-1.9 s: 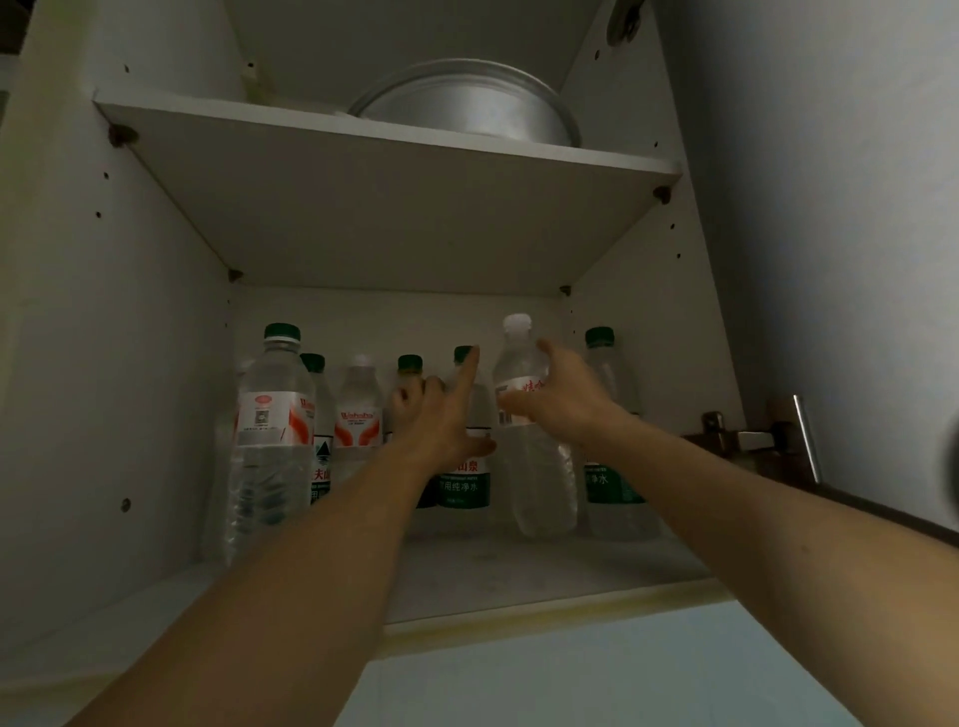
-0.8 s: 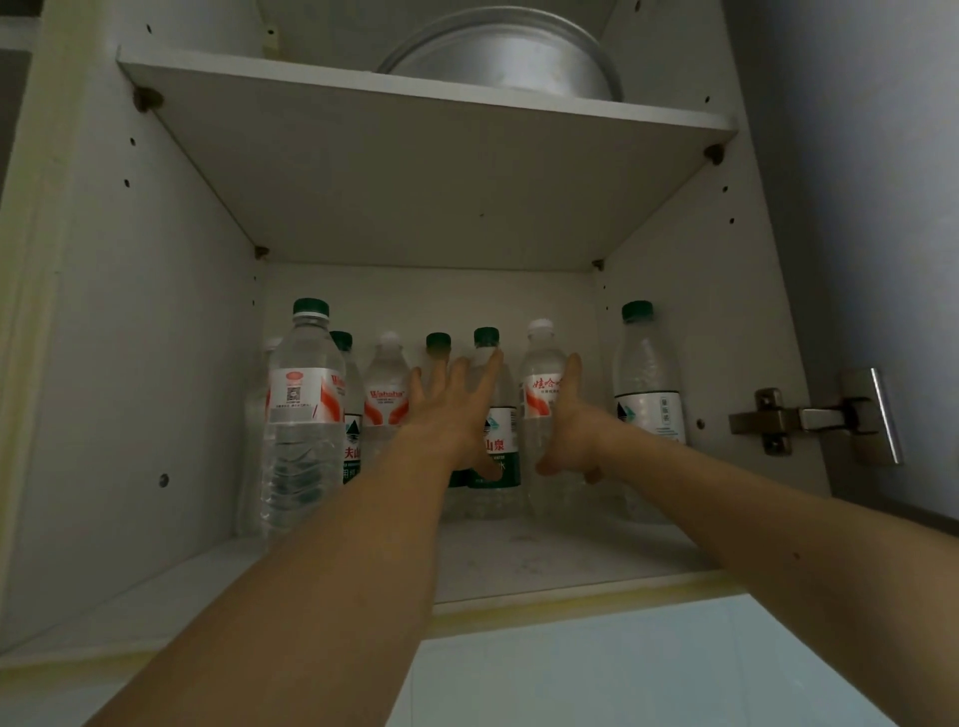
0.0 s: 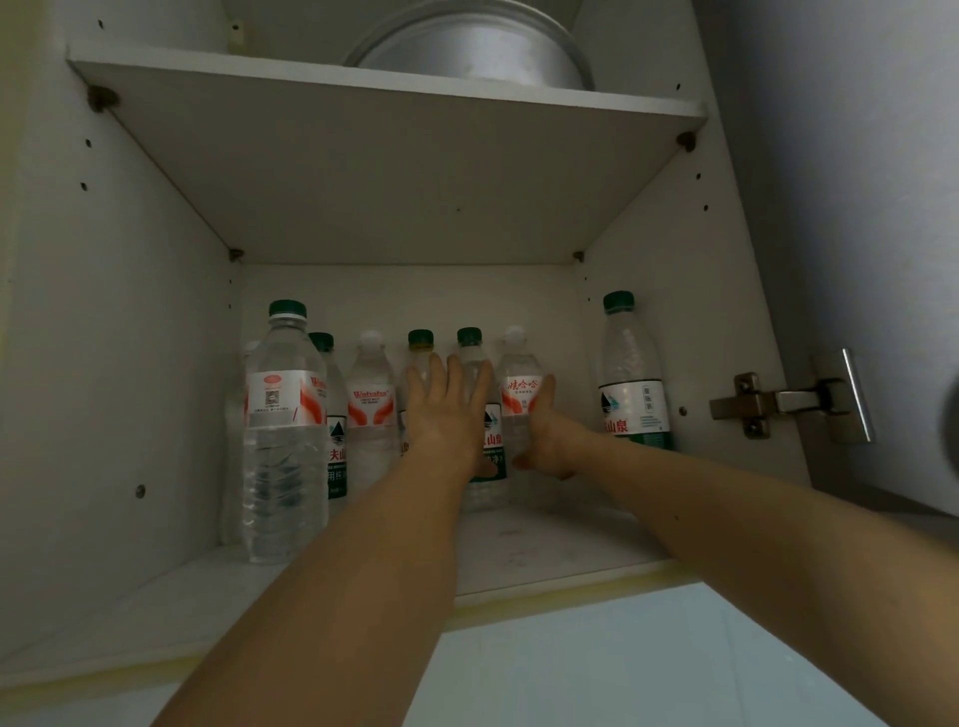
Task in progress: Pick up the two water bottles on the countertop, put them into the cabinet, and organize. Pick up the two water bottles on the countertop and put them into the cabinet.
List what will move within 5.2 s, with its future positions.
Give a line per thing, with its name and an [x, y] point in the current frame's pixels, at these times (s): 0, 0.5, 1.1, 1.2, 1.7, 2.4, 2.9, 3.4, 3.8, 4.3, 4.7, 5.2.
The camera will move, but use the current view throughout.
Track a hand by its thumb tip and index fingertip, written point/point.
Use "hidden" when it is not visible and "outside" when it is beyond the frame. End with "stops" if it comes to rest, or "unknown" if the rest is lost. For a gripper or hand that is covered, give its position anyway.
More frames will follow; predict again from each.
green-label water bottle: [634, 402] [632, 417] [616, 408] [608, 407] [574, 408] [568, 400] stops
left hand: [485, 458]/[480, 353] [482, 452]/[477, 356] [482, 468]/[486, 368] [476, 465]/[483, 364] [484, 462]/[486, 357] [488, 401]/[469, 349] [138, 497]/[166, 575] unknown
right hand: [503, 426]/[552, 392] [571, 344]/[572, 293] [591, 418]/[628, 378] [581, 420]/[618, 380] [556, 426]/[581, 393] [538, 393]/[545, 396] [289, 592]/[336, 706] unknown

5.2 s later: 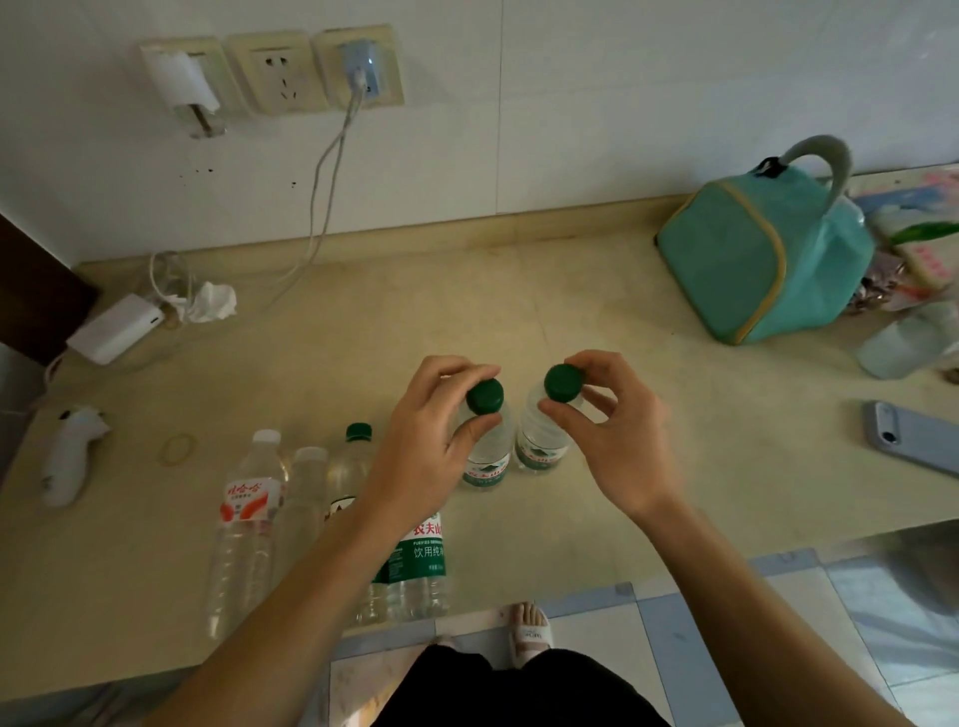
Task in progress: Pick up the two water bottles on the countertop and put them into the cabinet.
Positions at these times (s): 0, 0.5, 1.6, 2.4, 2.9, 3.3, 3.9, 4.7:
green-label water bottle: [548, 424] [547, 412] outside hidden hidden hidden hidden hidden
left hand: [492, 413]/[488, 370] [509, 467]/[464, 383] [526, 137]/outside unknown
right hand: [544, 403]/[564, 367] [532, 447]/[559, 378] [656, 127]/[768, 22] unknown

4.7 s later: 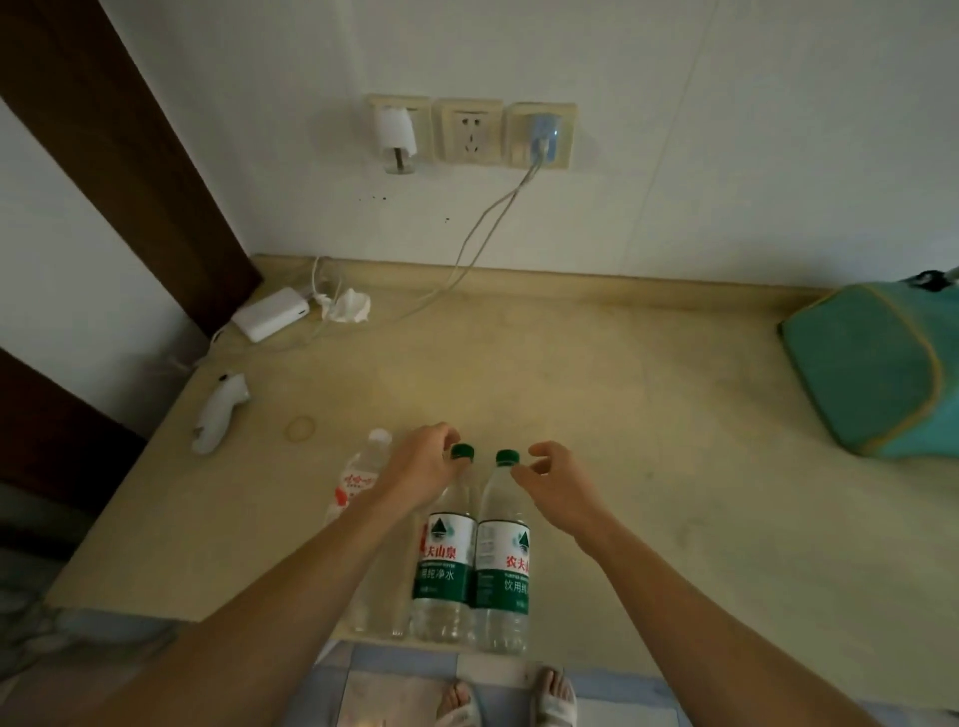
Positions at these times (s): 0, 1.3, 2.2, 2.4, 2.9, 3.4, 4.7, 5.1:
green-label water bottle: [447, 546] [509, 422] [505, 407] [506, 408] [650, 281] hidden hidden hidden
green-label water bottle: [503, 552] [591, 441] [590, 431] [592, 435] [849, 337] hidden hidden hidden
left hand: [467, 455]/[457, 438] [510, 408]/[516, 366] [530, 456]/[494, 405] [530, 452]/[497, 408] [655, 359]/[626, 290] unknown
right hand: [513, 463]/[529, 448] [582, 419]/[610, 390] [556, 469]/[595, 422] [560, 468]/[593, 424] [727, 386]/[791, 341] unknown

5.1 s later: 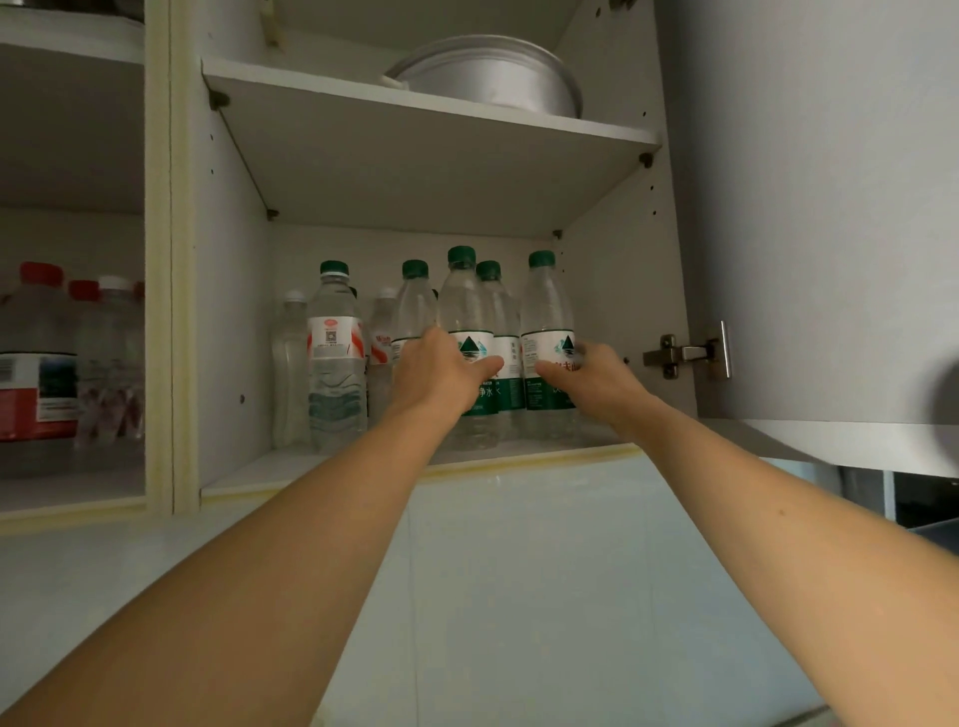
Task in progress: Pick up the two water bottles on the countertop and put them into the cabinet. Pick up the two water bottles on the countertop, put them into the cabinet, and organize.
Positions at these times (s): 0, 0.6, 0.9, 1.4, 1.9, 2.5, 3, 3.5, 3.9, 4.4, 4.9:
left hand: [499, 353]/[457, 367] [358, 467]/[358, 482] outside outside outside outside outside outside outside outside outside
right hand: [537, 364]/[546, 360] [469, 536]/[461, 517] outside outside outside outside outside outside outside outside outside

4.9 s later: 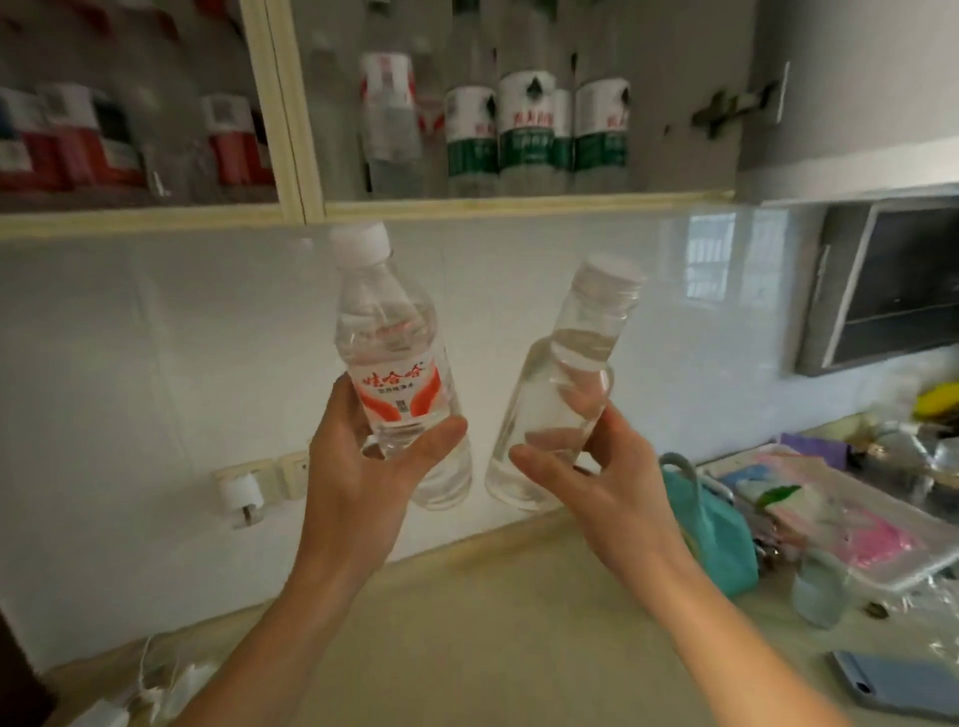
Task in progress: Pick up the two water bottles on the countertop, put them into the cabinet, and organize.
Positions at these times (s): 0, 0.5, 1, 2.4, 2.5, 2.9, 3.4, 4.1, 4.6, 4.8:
green-capped water bottle with red label: [390, 102] [390, 102] [390, 102] [390, 102] [390, 102] [390, 102] [394, 103] [352, 104] [342, 95] [347, 94]
white-capped water bottle with red label: [400, 369] outside [540, 50] [628, 82] stops
clear square bottle with white cap: [560, 390] outside [697, 67] [678, 94] stops
left hand: [456, 424]/[405, 367] outside [581, 49]/[537, 53] [652, 143]/[603, 115] [651, 146]/[603, 116] [611, 70]/[571, 70] [455, 72]/outside [399, 89]/[367, 11] [389, 78]/[346, 6] [386, 73]/outside
right hand: [517, 460]/[543, 413] outside/[727, 14] [664, 106]/[685, 94] [676, 132]/[704, 90] [677, 135]/[703, 96] [680, 132]/[703, 82] [511, 129]/[554, 22] [519, 147]/[558, 28] stops

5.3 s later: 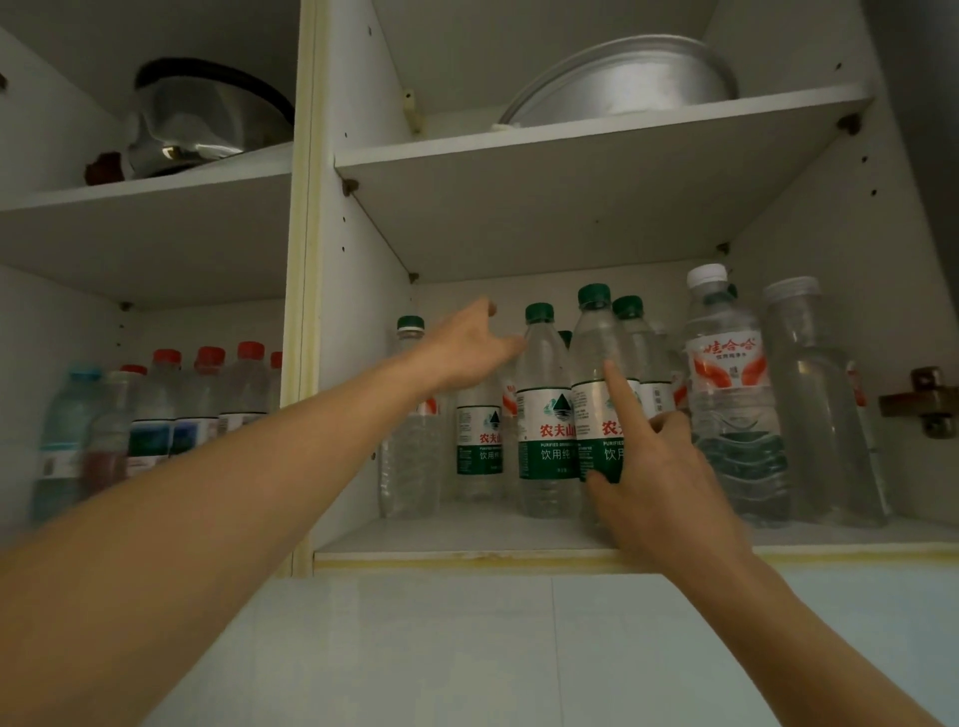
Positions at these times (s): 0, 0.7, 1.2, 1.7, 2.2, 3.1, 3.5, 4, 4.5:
green-label water bottle: [545, 411] [513, 408] [469, 414] [466, 405] stops
green-label water bottle: [644, 387] [644, 387] [644, 387] [644, 387] [644, 387] [644, 387] [644, 387] [633, 404] [583, 409]
green-label water bottle: [602, 402] [602, 402] [604, 400] [560, 407] [523, 411] stops
left hand: [530, 336]/[498, 307] [539, 369]/[513, 335] [497, 366]/[449, 304] [476, 442]/[438, 376] [477, 448]/[449, 425] [496, 417]/[477, 416] [643, 352]/[610, 296] [665, 354]/[604, 279] [615, 350]/[594, 306]
right hand: [583, 469]/[619, 351] [585, 467]/[628, 349] [582, 467]/[625, 348] [544, 478]/[584, 349] [510, 479]/[558, 365] [607, 388]/[619, 345] [692, 443]/[768, 356] [691, 451]/[767, 356] [697, 453]/[767, 360]

